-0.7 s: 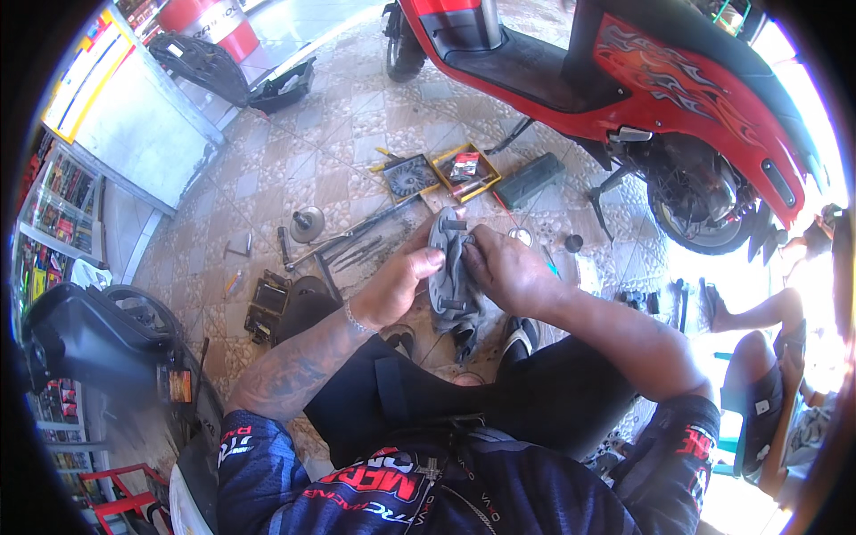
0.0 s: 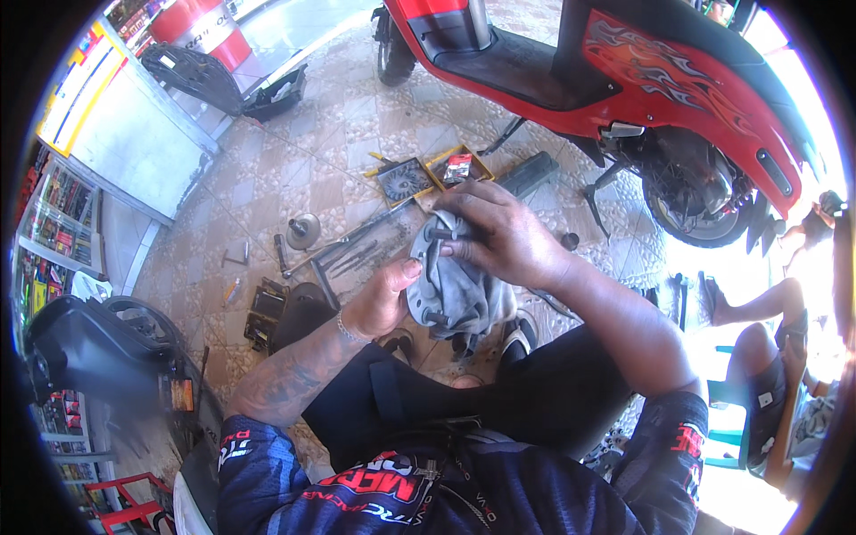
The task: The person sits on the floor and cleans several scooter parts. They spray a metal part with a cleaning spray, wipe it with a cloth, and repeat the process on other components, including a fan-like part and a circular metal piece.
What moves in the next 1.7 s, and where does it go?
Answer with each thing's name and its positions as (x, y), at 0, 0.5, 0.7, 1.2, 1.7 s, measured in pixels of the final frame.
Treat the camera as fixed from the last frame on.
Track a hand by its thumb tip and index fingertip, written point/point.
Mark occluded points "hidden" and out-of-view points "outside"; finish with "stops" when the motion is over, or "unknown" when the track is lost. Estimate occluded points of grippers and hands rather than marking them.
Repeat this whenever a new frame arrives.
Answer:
round grey metal clutch plate: (428, 273) (435, 277) (432, 264) (440, 263) (449, 259)
grey cleaning cloth: (467, 286) (470, 287) (483, 262) (461, 298) (474, 311)
left hand: (404, 260)/(451, 240) (415, 270)/(457, 242) (408, 266)/(452, 224) (439, 271)/(450, 217) (450, 272)/(457, 212)
right hand: (447, 248)/(440, 202) (468, 248)/(454, 207) (481, 236)/(467, 186) (445, 238)/(451, 235) (475, 242)/(478, 232)

